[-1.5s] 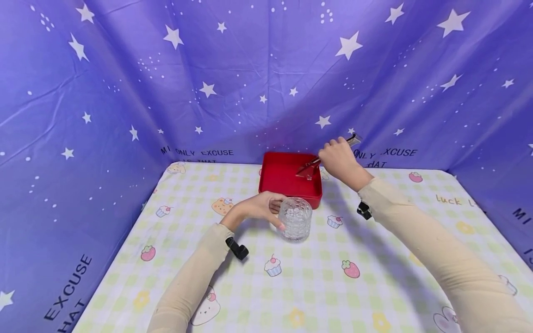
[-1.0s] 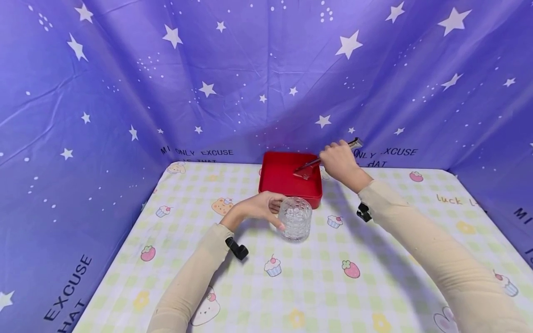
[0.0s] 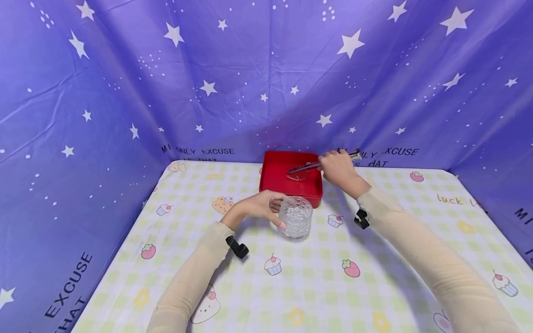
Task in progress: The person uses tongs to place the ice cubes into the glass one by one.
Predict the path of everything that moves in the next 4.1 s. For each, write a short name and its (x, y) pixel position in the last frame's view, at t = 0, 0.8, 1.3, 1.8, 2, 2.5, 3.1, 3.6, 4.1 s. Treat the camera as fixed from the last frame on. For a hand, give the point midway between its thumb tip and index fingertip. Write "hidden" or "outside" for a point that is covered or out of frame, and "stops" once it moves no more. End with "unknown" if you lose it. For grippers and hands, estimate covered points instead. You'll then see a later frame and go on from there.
metal tongs: (323, 164) (326, 160) (336, 152) (340, 156) (339, 162) (335, 172) (336, 182) (333, 188) (331, 189)
right hand: (330, 166) (334, 161) (341, 150) (349, 157) (347, 164) (344, 173) (343, 182) (342, 188) (340, 191)

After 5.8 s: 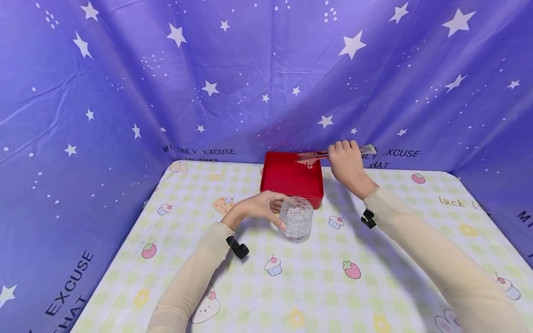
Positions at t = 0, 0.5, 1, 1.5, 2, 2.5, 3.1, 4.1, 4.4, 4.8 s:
metal tongs: (335, 154) (331, 155) (331, 155) (324, 160) (324, 160) (324, 163) (324, 162) (334, 145) (338, 139) (344, 141)
clear ice cube: (310, 166) (310, 166) (310, 166) (298, 170) (297, 171) (297, 172) (299, 172) (301, 148) hidden hidden
right hand: (344, 151) (338, 151) (337, 153) (332, 160) (330, 161) (330, 162) (330, 162) (343, 148) (349, 142) (353, 142)

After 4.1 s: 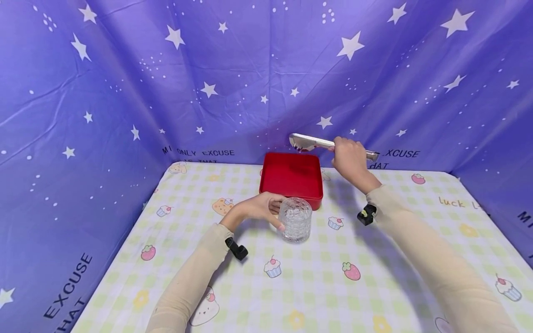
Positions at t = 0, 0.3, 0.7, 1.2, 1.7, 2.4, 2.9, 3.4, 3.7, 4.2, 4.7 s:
metal tongs: (333, 146) (337, 140) (342, 142) (342, 157) (334, 174) (329, 193) (329, 194) (329, 193) (332, 189) (339, 179) (353, 155)
right hand: (342, 149) (348, 142) (352, 142) (351, 158) (343, 174) (339, 194) (338, 195) (338, 195) (341, 191) (348, 178) (364, 157)

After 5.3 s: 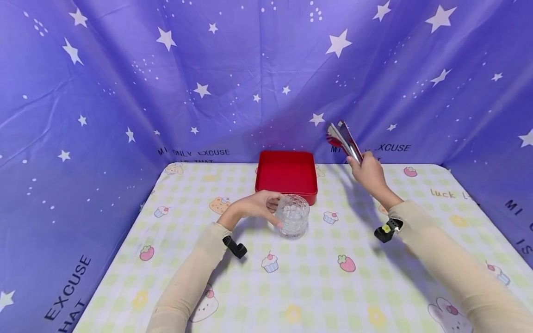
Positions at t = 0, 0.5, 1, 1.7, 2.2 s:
metal tongs: (356, 155) (347, 175) (341, 180) (338, 183) (337, 184)
right hand: (363, 159) (353, 175) (347, 181) (343, 186) (342, 187)

